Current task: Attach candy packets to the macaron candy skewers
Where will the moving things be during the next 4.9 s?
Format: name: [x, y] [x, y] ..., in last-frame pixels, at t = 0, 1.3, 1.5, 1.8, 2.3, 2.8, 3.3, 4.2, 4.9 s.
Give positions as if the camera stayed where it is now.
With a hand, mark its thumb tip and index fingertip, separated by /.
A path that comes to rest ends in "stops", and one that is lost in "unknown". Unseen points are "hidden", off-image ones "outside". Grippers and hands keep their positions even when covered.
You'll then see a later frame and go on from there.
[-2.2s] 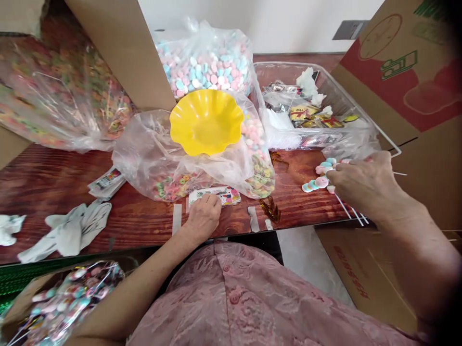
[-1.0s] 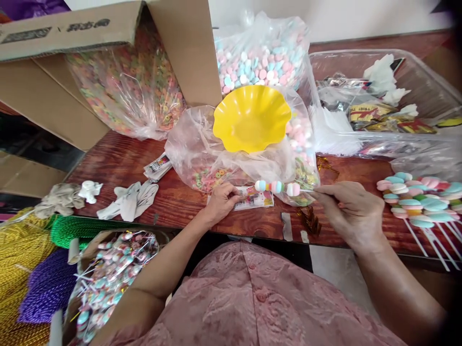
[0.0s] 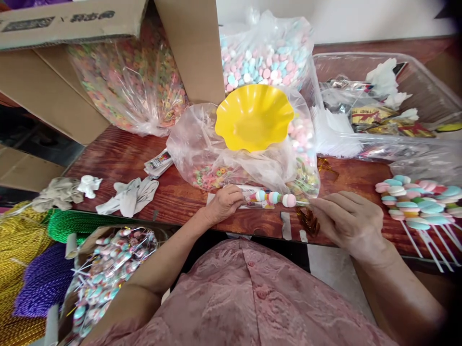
macaron candy skewer: [275, 198] [267, 206] [264, 201] [261, 201] [256, 200] [255, 203] [250, 203] [253, 212] [249, 217]
printed clear candy packet: [250, 197] [250, 198] [250, 198] [250, 199] [250, 199] [252, 202] [249, 203] [249, 213] [244, 217]
left hand: [245, 200]/[243, 204] [246, 200]/[244, 203] [246, 201]/[246, 198] [249, 202]/[249, 194] [261, 211]/[248, 197] [265, 217]/[251, 203] [249, 216]/[249, 208] [245, 222]/[247, 218] [260, 230]/[250, 222]
right hand: [312, 205]/[310, 207] [299, 214]/[296, 214] [294, 210]/[291, 209] [292, 210]/[290, 210] [287, 207]/[283, 209] [276, 206]/[274, 210] [275, 197]/[275, 203] [285, 207]/[283, 211] [283, 220]/[284, 227]

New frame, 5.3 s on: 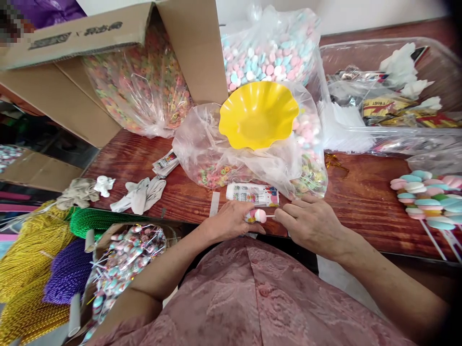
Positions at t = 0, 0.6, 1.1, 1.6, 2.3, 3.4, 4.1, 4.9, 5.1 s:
macaron candy skewer: [253, 215] [254, 213] [254, 214] [255, 211] [255, 206] [264, 211] [249, 226] [262, 203] [265, 205]
printed clear candy packet: [250, 216] [251, 214] [252, 215] [253, 212] [255, 207] [263, 214] [246, 227] [260, 204] [263, 206]
left hand: [264, 232]/[258, 218] [261, 230]/[250, 215] [260, 230]/[248, 213] [265, 222]/[255, 215] [267, 195]/[261, 201] [270, 191]/[266, 202] [267, 220]/[256, 226] [287, 195]/[279, 203] [284, 186]/[280, 194]
right hand: [285, 213]/[284, 221] [281, 211]/[280, 214] [277, 212]/[282, 221] [264, 217]/[266, 219] [272, 195]/[259, 197] [269, 188]/[266, 188] [270, 215]/[266, 212] [292, 186]/[294, 193] [294, 180]/[293, 187]

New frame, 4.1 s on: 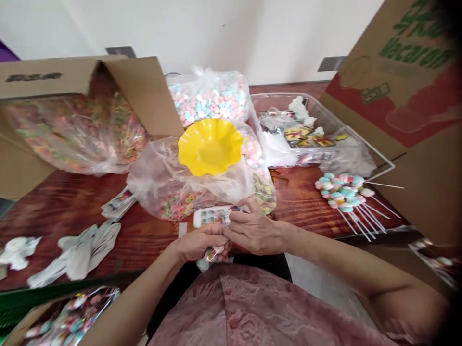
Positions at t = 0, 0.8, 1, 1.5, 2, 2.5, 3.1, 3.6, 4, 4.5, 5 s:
macaron candy skewer: [216, 253] [226, 226] [229, 227] [236, 230] [223, 236] [213, 239] [219, 236] [221, 228] [222, 235] [210, 266] [205, 261]
printed clear candy packet: [214, 255] [224, 228] [227, 229] [235, 232] [222, 239] [211, 241] [218, 238] [221, 227] [221, 234] [207, 267] [201, 261]
gold twist tie: hidden hidden hidden hidden hidden [281, 181] [226, 213] [221, 212] [226, 217] [233, 249] [227, 264]
left hand: [231, 242]/[224, 251] [244, 214]/[240, 223] [242, 206]/[241, 213] [249, 214]/[246, 219] [234, 219]/[232, 224] [224, 221]/[222, 227] [230, 217]/[229, 228] [225, 216]/[223, 229] [231, 227]/[226, 237] [231, 264]/[232, 264] [223, 270]/[224, 267]
right hand: [234, 236]/[230, 234] [247, 205]/[252, 210] [249, 198]/[251, 205] [292, 182]/[289, 180] [306, 191]/[304, 195] [281, 177]/[281, 181] [235, 217]/[225, 216] [230, 223]/[233, 216] [230, 232]/[232, 232] [245, 261]/[232, 265] [231, 260]/[228, 262]

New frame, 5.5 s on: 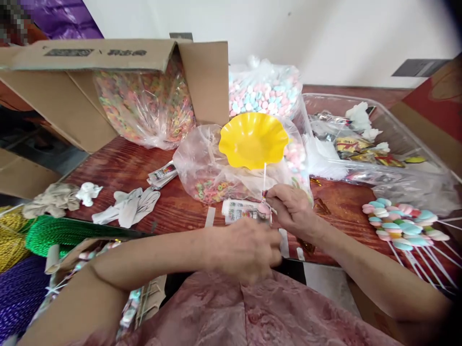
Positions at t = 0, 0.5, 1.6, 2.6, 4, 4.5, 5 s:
macaron candy skewer: [264, 208] [254, 203] [99, 270] hidden hidden hidden hidden
printed clear candy packet: [264, 210] [254, 201] [99, 270] hidden hidden hidden hidden
gold twist tie: [264, 199] [253, 196] hidden hidden hidden hidden hidden
printed clear candy packet: [245, 211] [245, 211] [245, 211] [245, 211] [245, 211] [245, 211] [255, 210]
left hand: [267, 248]/[262, 253] [255, 206]/[258, 179] [121, 271]/[118, 264] [246, 218]/[252, 216] [250, 210]/[249, 215] stops
right hand: [271, 203]/[268, 210] [263, 200]/[260, 205] unknown

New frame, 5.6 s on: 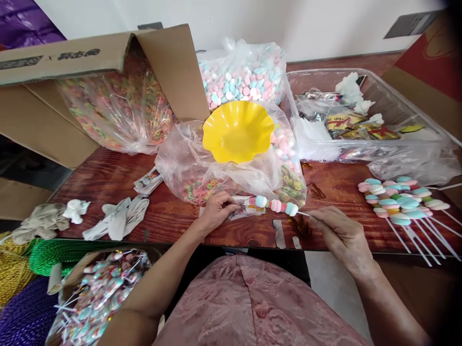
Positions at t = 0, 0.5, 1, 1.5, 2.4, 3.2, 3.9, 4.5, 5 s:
macaron candy skewer: [275, 206] [275, 213] [267, 211] [255, 219] [250, 216] [249, 218] [248, 220] [242, 225] [240, 219]
printed clear candy packet: [243, 206] [242, 206] [245, 209] [244, 223] [243, 215] [238, 218] [239, 224] [238, 226] [235, 220]
left hand: [239, 206]/[236, 209] [240, 209]/[238, 211] [243, 214]/[243, 213] [258, 243]/[249, 231] [249, 225]/[240, 217] [251, 229]/[241, 222] [248, 238]/[242, 229] [258, 246]/[250, 234] [242, 224]/[237, 221]
right hand: [312, 221]/[306, 217] [315, 225]/[305, 222] [307, 225]/[298, 223] [301, 219]/[284, 216] [292, 221]/[291, 234] [290, 220]/[280, 222] [286, 214]/[277, 218] [259, 222]/[256, 226] [271, 215]/[267, 223]

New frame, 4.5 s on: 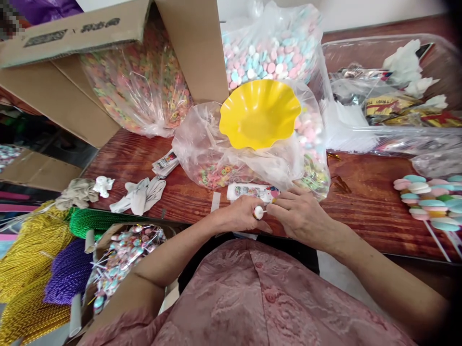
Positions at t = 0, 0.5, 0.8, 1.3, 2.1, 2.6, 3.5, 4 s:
left hand: [272, 234]/[264, 221] [256, 211]/[251, 208] [261, 220]/[253, 211] [265, 232]/[258, 221] [262, 231]/[252, 218] [262, 227]/[253, 214] [261, 232]/[261, 205] [265, 234]/[253, 220]
right hand: [276, 211]/[272, 214] [289, 205]/[284, 212] [285, 209]/[280, 216] [283, 211]/[274, 215] [280, 220]/[264, 214] [276, 212]/[261, 209] [282, 218]/[270, 215] [284, 209]/[272, 212]

